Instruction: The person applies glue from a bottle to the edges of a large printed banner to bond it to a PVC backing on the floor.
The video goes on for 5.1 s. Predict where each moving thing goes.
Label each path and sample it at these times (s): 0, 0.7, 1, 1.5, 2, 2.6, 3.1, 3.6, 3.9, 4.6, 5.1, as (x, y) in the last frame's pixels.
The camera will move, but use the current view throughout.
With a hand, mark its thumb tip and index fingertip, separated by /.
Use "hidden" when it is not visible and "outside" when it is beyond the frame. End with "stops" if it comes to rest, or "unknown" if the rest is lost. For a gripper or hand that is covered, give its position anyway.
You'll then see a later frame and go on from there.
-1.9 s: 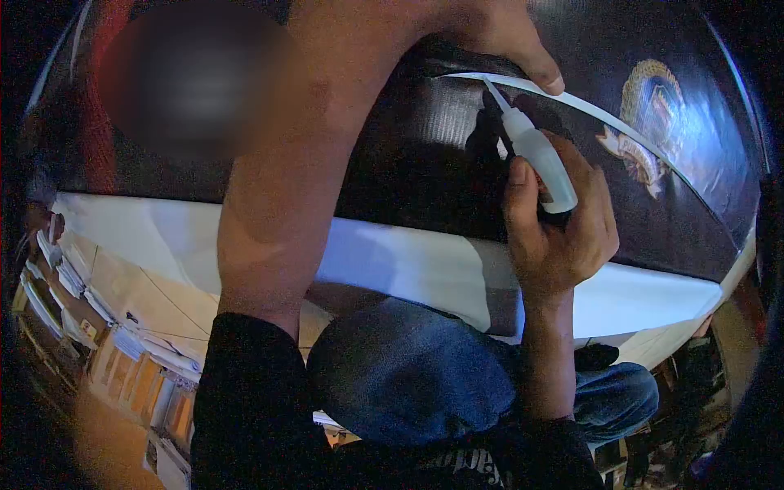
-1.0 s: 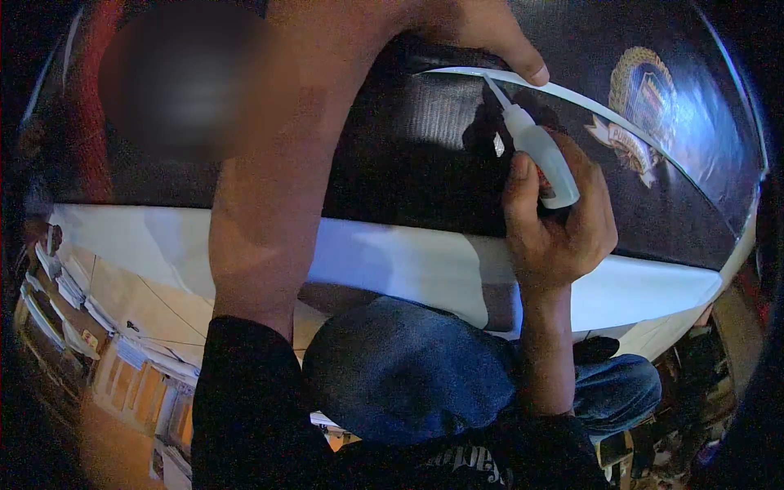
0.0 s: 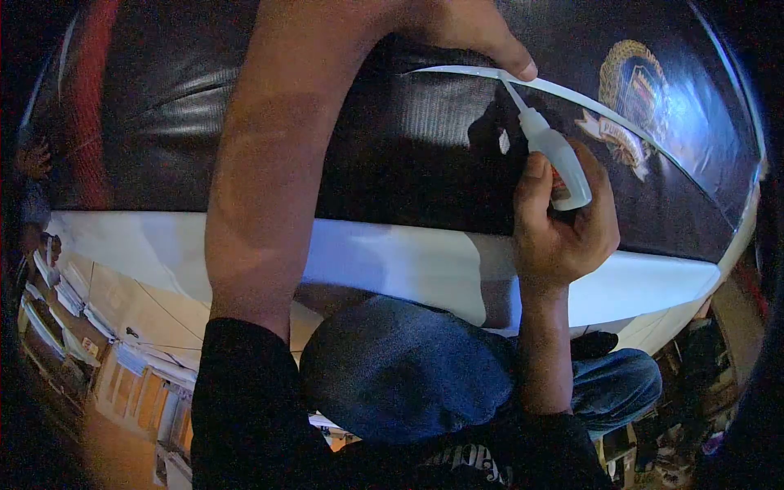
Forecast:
small translucent glue bottle: (557, 160) (567, 162) (570, 163) (572, 162) (574, 164) (606, 245) (562, 331) (548, 324) (550, 321) (558, 319) (558, 318)
right hand: (528, 152)/(561, 140) (539, 156)/(567, 144) (542, 155)/(570, 144) (544, 155)/(571, 143) (548, 157)/(576, 148) (576, 241)/(608, 220) (542, 323)/(562, 305) (523, 321)/(544, 307) (526, 319)/(547, 304) (533, 317)/(559, 303) (534, 316)/(555, 302)

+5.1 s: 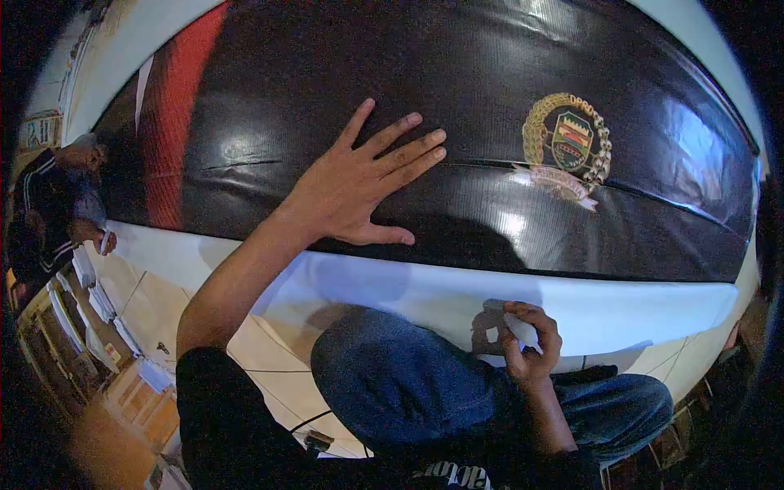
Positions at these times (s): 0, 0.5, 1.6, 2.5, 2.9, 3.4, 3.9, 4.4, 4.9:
right hand: (501, 330)/(516, 315) (502, 331)/(517, 315) (500, 331)/(517, 315) (500, 331)/(518, 314) (509, 333)/(523, 314) (518, 331)/(534, 312) (510, 334)/(525, 315) (511, 327)/(528, 308) (510, 324)/(525, 308)

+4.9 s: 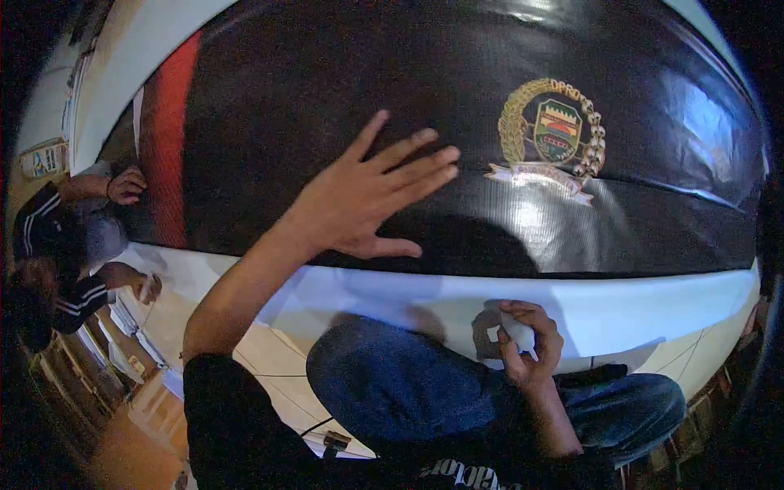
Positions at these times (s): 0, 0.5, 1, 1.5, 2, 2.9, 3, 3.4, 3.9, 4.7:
small translucent glue bottle: (518, 331) (515, 332) (481, 391) outside outside (648, 437) (653, 404) (584, 293) (529, 274) (520, 276)
left hand: (417, 252)/(448, 168) (481, 254)/(499, 159) (278, 332)/(256, 317) (301, 360)/(273, 337) (319, 342)/(310, 321) (398, 222)/(368, 132) (412, 212)/(380, 93) (446, 197)/(422, 65) (474, 191)/(454, 68) (507, 182)/(536, 52)
right hand: (497, 332)/(512, 316) (496, 332)/(513, 316) (461, 384)/(469, 375) outside outside (629, 440)/(651, 430) (632, 408)/(657, 393) (562, 301)/(580, 277) (509, 282)/(524, 255) (505, 279)/(515, 254)

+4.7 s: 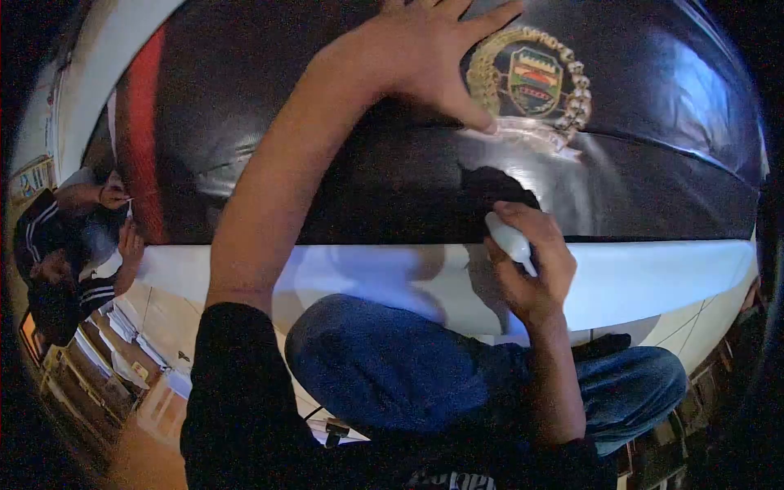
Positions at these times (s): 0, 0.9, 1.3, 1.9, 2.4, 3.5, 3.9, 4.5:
small translucent glue bottle: (510, 239) (489, 198) (471, 180) (462, 178) (450, 175) (446, 173) (451, 172) (457, 172)
left hand: (488, 135)/outside (461, 140)/(501, 3) (456, 126)/outside unknown
right hand: (494, 243)/(502, 213) (469, 212)/(485, 178) (454, 193)/(472, 162) (447, 185)/(465, 162) (439, 180)/(452, 157) (436, 178)/(449, 154) (439, 177)/(453, 155) (442, 178)/(458, 154)

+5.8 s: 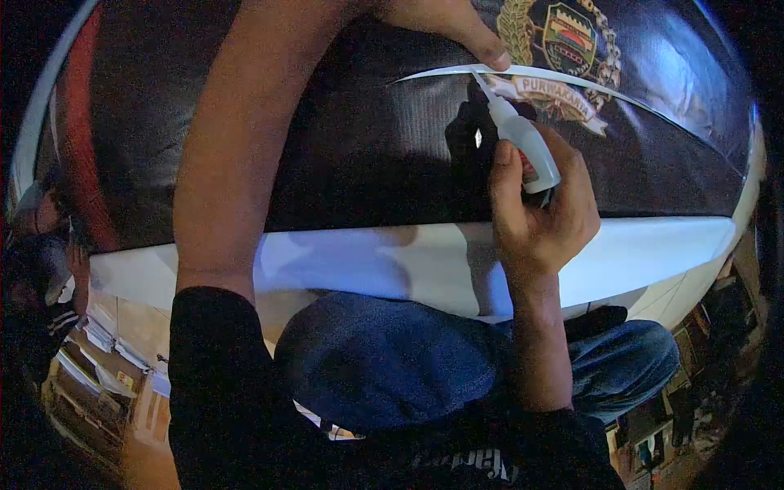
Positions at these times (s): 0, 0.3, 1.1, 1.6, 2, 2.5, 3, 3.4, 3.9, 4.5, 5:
small translucent glue bottle: (526, 146) (532, 145) (549, 147) (548, 146) (556, 150) (563, 147) (568, 149) (569, 149) (574, 149) (580, 154) (631, 166)
right hand: (503, 143)/(531, 122) (505, 143)/(536, 125) (521, 143)/(550, 130) (523, 143)/(551, 130) (532, 145)/(561, 135) (538, 143)/(564, 133) (548, 144)/(571, 133) (553, 147)/(580, 137) (551, 147)/(577, 136) (558, 149)/(582, 140) (621, 172)/(626, 159)

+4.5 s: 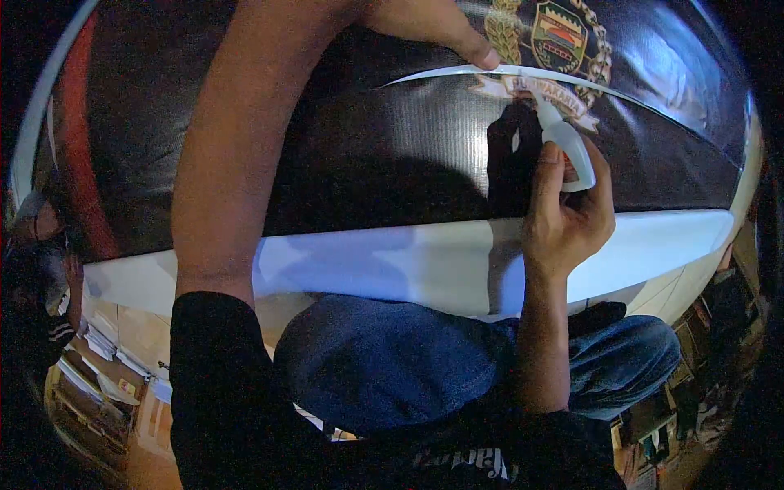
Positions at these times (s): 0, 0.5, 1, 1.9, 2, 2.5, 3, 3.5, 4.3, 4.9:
small translucent glue bottle: (567, 147) (620, 156) (611, 210) (632, 202) stops
right hand: (545, 143)/(569, 133) (610, 163)/(615, 150) (596, 217)/(611, 194) (618, 205)/(628, 187) (616, 204)/(629, 186) (614, 199)/(628, 185) (613, 199)/(628, 185) (611, 199)/(629, 185) (614, 203)/(627, 181) (606, 201)/(626, 185)

